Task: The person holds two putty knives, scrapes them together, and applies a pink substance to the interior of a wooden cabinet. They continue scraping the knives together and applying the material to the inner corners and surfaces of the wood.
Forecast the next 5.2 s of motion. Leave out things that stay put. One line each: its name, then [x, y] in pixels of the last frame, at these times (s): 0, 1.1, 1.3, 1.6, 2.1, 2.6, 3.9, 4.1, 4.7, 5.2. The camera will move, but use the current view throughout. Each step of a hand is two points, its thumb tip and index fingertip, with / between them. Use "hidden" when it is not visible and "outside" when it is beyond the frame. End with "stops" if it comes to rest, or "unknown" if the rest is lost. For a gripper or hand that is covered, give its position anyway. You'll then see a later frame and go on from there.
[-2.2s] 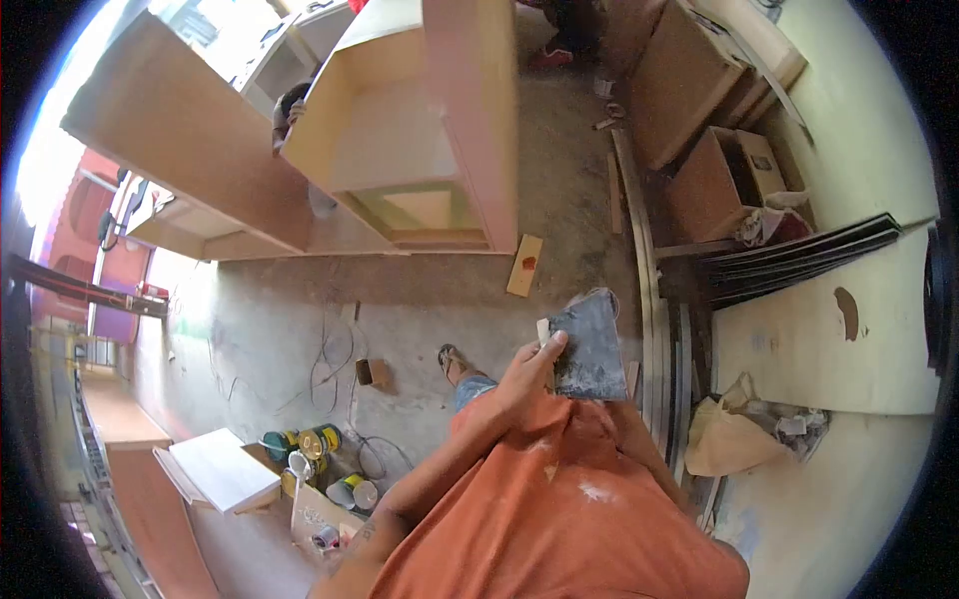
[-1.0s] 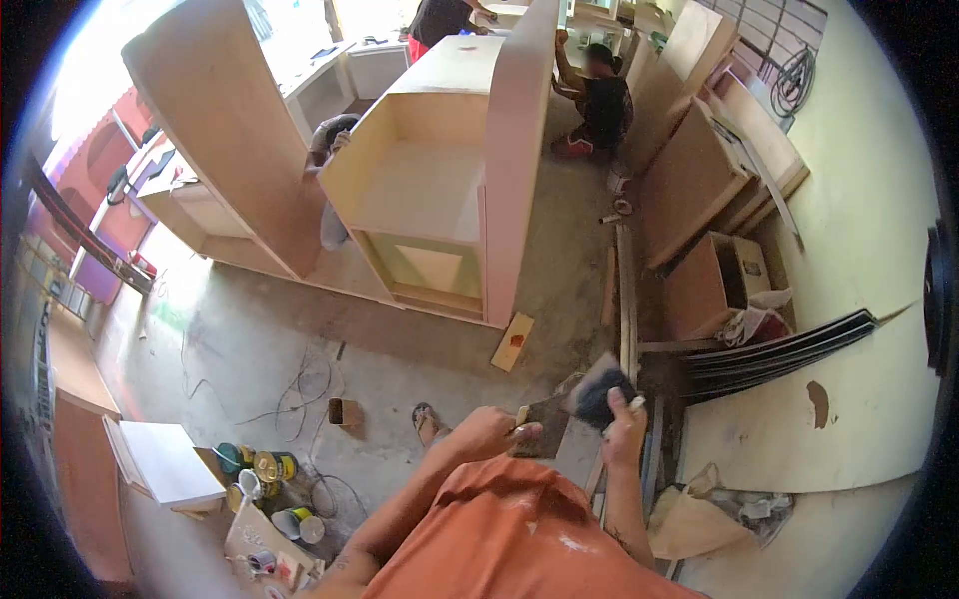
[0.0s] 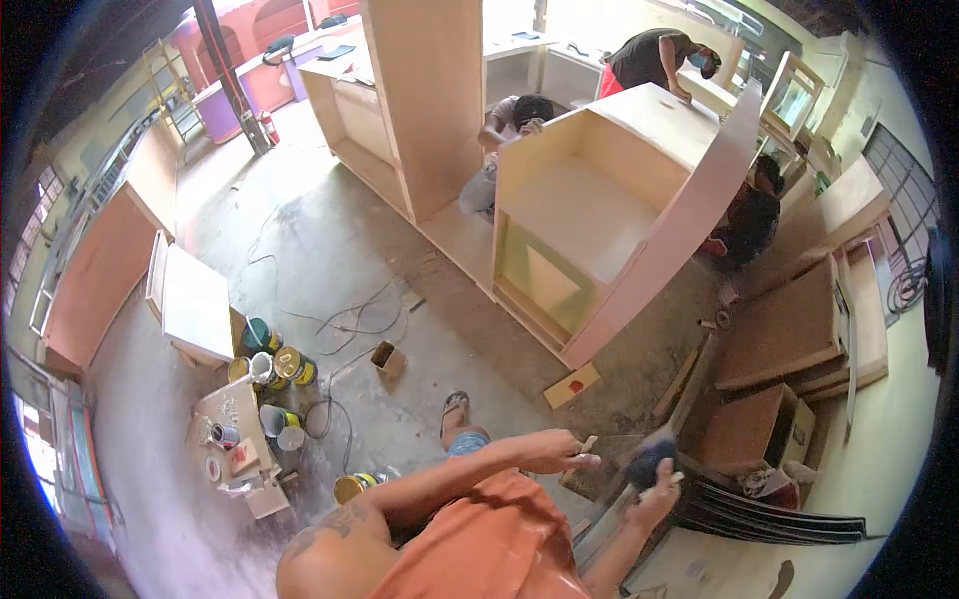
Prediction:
wide grey steel putty knife: [595, 467] [604, 449] [592, 420] [592, 451] [592, 426] [581, 411] [611, 492] [593, 501] [570, 508] [555, 512]
dark putty knife with pale edge: [650, 461] [652, 455] [653, 454] [642, 442] [645, 447] [647, 452] [625, 451] [605, 462] [583, 490] [568, 508]
left hand: [596, 459]/[565, 458] [589, 418]/[587, 443] [575, 400]/[572, 426] [587, 449]/[579, 444] [577, 409]/[579, 428] [567, 397]/[572, 422] [600, 515]/[593, 504] [581, 514]/[586, 511] [432, 493]/[425, 494] [410, 474]/[411, 484]
right hand: [664, 458]/[658, 464] [590, 463]/[600, 451] [657, 459]/[645, 459] [654, 446]/[651, 447] [586, 469]/[585, 468] [667, 460]/[656, 466] [645, 461]/[627, 470] [618, 469]/[604, 480] [564, 546]/[550, 551] [570, 503]/[564, 515]

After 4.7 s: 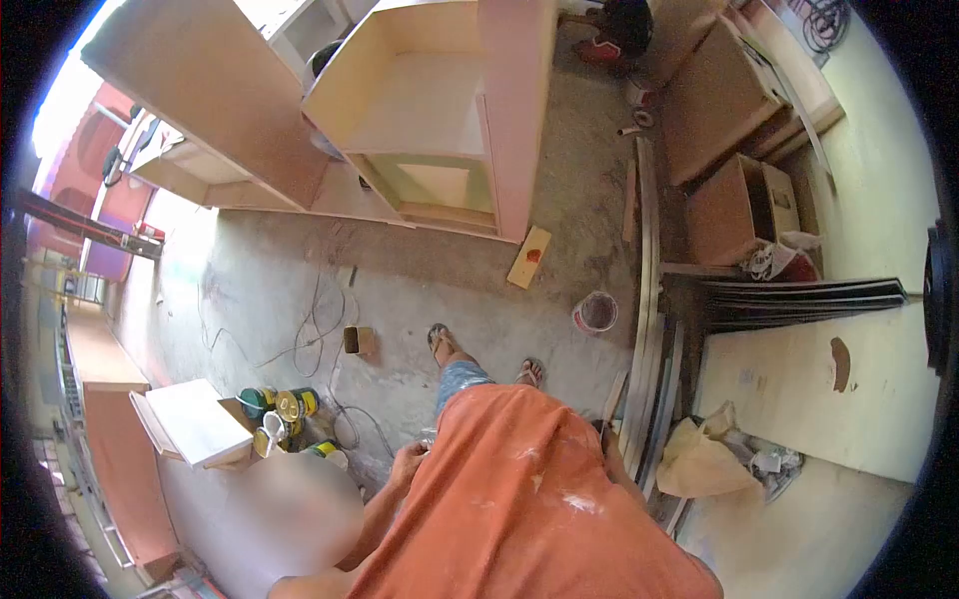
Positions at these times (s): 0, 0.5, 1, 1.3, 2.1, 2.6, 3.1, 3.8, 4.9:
wide grey steel putty knife: [582, 384] [576, 392] hidden hidden hidden [575, 399] [488, 312] [500, 275] [465, 266]
dark putty knife with pale edge: [585, 360] [585, 380] [588, 395] [587, 391] [592, 394] [590, 383] [482, 292] [508, 244] [361, 118]
left hand: [437, 451]/[435, 453] [418, 440]/[427, 446] [426, 445]/[423, 444] [425, 430]/[424, 430] [465, 396]/[457, 402] [439, 364]/[420, 360] [448, 338]/[442, 334] [506, 305]/[504, 290] [458, 278]/[460, 283]
right hand: [603, 420]/[594, 430] [583, 376]/[587, 389] [589, 392]/[590, 401] [589, 388]/[590, 397] [591, 386]/[589, 396] [579, 392]/[575, 401] [491, 280]/[501, 284] [508, 247]/[514, 256] [366, 110]/[372, 111]

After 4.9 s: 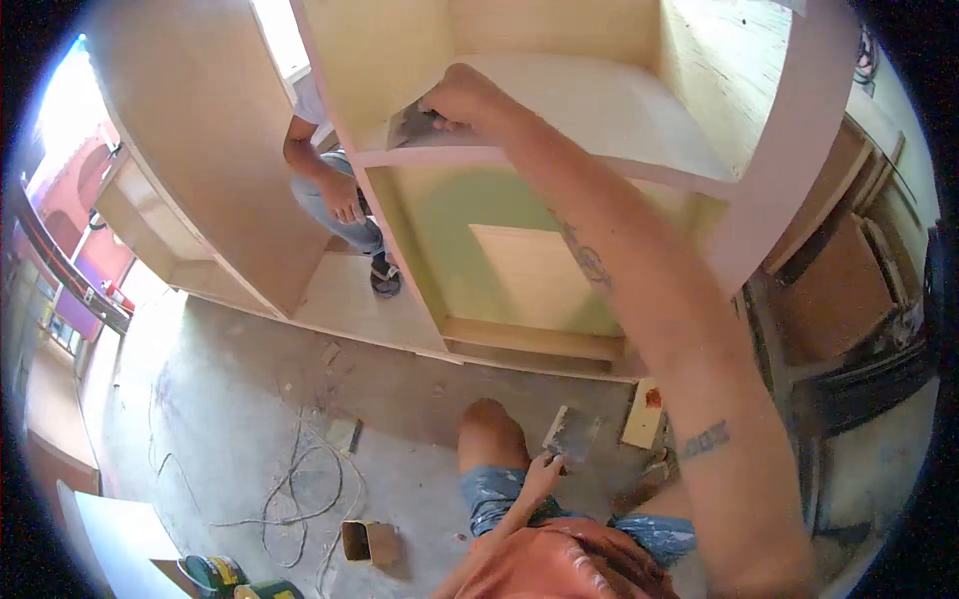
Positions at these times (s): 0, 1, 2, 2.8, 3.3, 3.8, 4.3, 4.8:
wide grey steel putty knife: [571, 434] [560, 436] [571, 429] [618, 426] [608, 445] [596, 434] [605, 440] [606, 433]
dark putty knife with pale edge: [415, 124] [441, 107] [666, 433] [627, 471] [654, 462] [636, 455] [709, 462] [625, 455]
left hand: [562, 457]/[561, 463] [551, 455]/[556, 459] [557, 440]/[554, 426] [608, 420]/[617, 425] [592, 436]/[604, 437] [585, 431]/[590, 435] [599, 438]/[610, 442] [601, 424]/[606, 427]
right hand: [428, 109]/[440, 113] [447, 91]/[451, 91] [642, 455]/[653, 438] [616, 492]/[634, 471] [634, 473]/[649, 453] [650, 457]/[645, 448] [686, 472]/[693, 470] [629, 472]/[646, 453]

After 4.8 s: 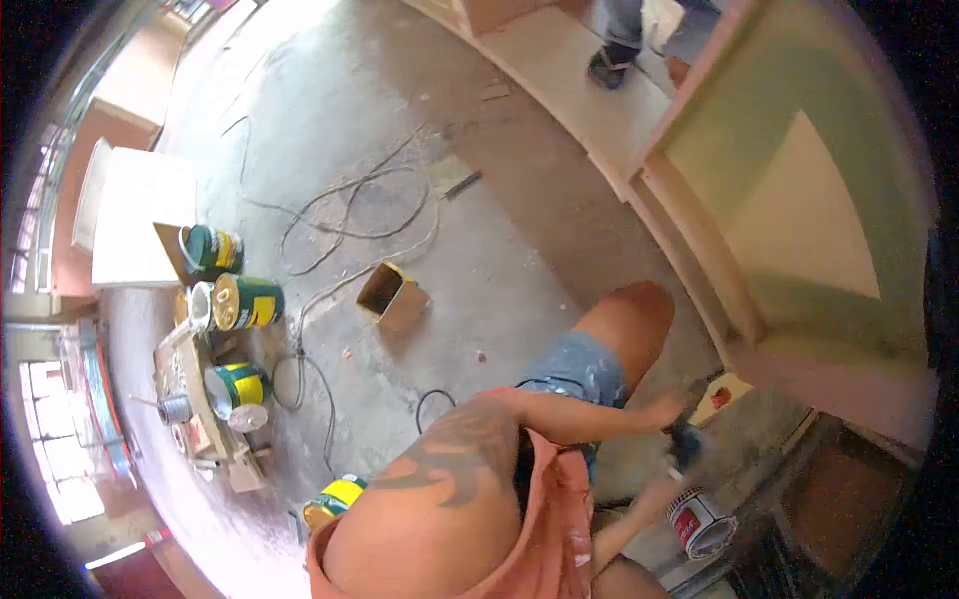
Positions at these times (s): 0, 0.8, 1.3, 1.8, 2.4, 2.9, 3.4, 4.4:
wide grey steel putty knife: [689, 407] [639, 453] [658, 451] [682, 448] [694, 442] [689, 444] [696, 448] [685, 521]
dark putty knife with pale edge: [688, 448] hidden hidden [669, 517] [688, 506] [698, 512] stops
left hand: [696, 398]/[692, 401] [674, 445]/[670, 437] [649, 466]/[643, 465] [681, 437]/[673, 445] [697, 428]/[695, 434] [689, 437]/[686, 443] [685, 451]/[685, 449] [691, 506]/[692, 498]
right hand: [677, 466]/[699, 464] [654, 475]/[669, 476] [644, 485]/[653, 490] [664, 520]/[665, 510] [673, 497]/[658, 504] [672, 485]/[659, 488] [667, 473]/[671, 470] [700, 518]/[701, 518]

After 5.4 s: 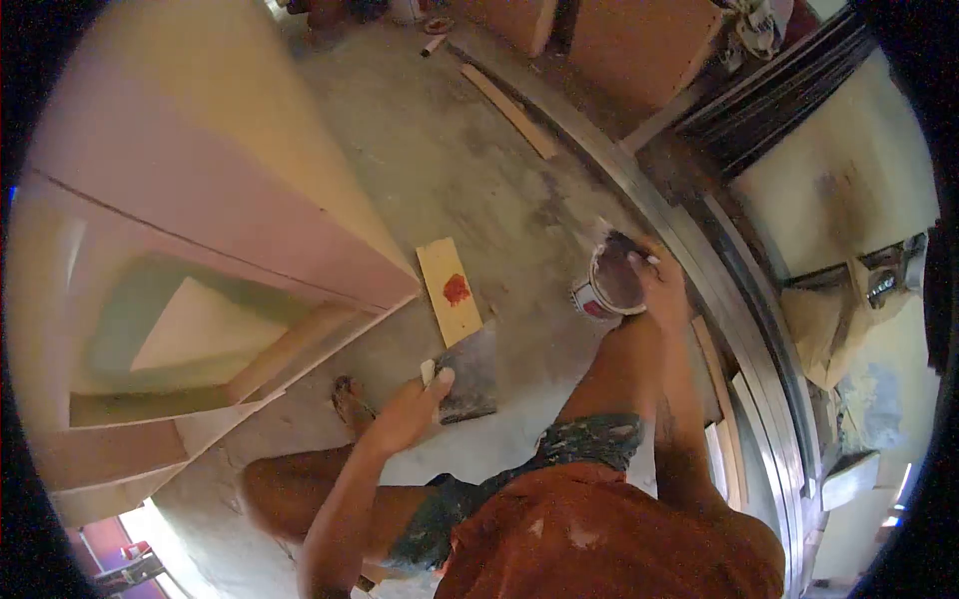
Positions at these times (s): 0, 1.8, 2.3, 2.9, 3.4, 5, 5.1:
wide grey steel putty knife: [466, 377] [480, 351] [475, 362] [533, 477] [487, 465] [430, 383] [419, 363]
dark putty knife with pale edge: [622, 247] [548, 299] [527, 409] [501, 316] [465, 303] [488, 303] [535, 281]
left hand: [455, 383]/[446, 389] [464, 350]/[457, 353] [422, 345]/[458, 331] [502, 437]/[522, 461] [468, 423]/[475, 454] [376, 364]/[412, 354] [362, 354]/[395, 341]
right hand: [632, 261]/[636, 245] [553, 311]/[578, 277] [508, 409]/[513, 375] [504, 335]/[499, 302] [479, 317]/[467, 294] [514, 320]/[479, 301] [534, 297]/[529, 260]

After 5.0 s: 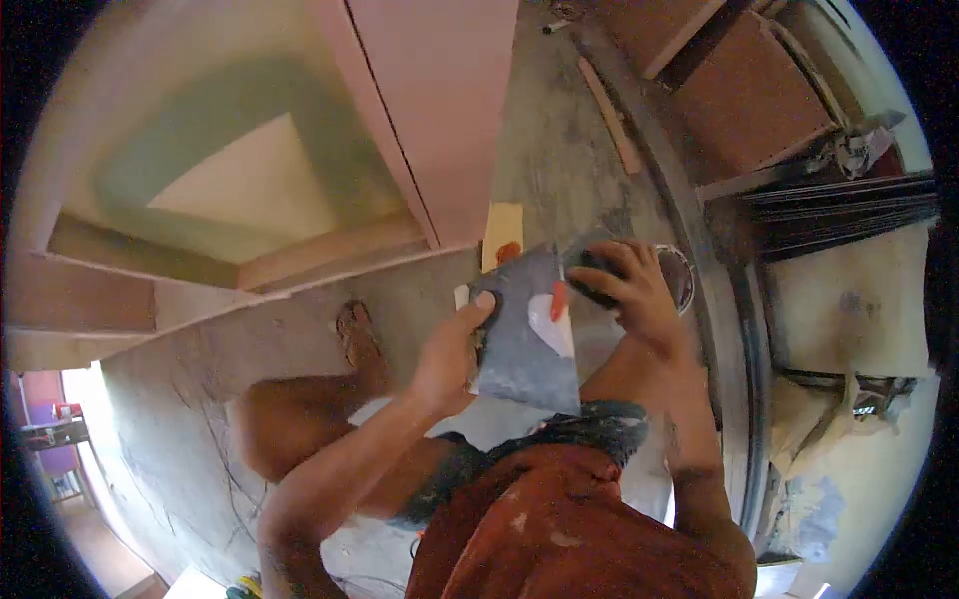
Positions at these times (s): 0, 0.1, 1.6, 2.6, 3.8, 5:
wide grey steel putty knife: [523, 329] [520, 305] [548, 323] [544, 345] [616, 314] [584, 347]
dark putty knife with pale edge: [593, 274] [643, 272] [646, 328] [610, 326] [650, 339] [671, 370]
left hand: [477, 290]/[509, 294] [468, 274]/[496, 275] [530, 294]/[529, 299] [534, 317]/[520, 342] [593, 329]/[578, 319] [568, 343]/[556, 362]
right hand: [607, 299]/[592, 268] [636, 285]/[644, 251] [668, 376]/[637, 357] [641, 367]/[610, 347] [669, 343]/[660, 329] [682, 404]/[661, 391]

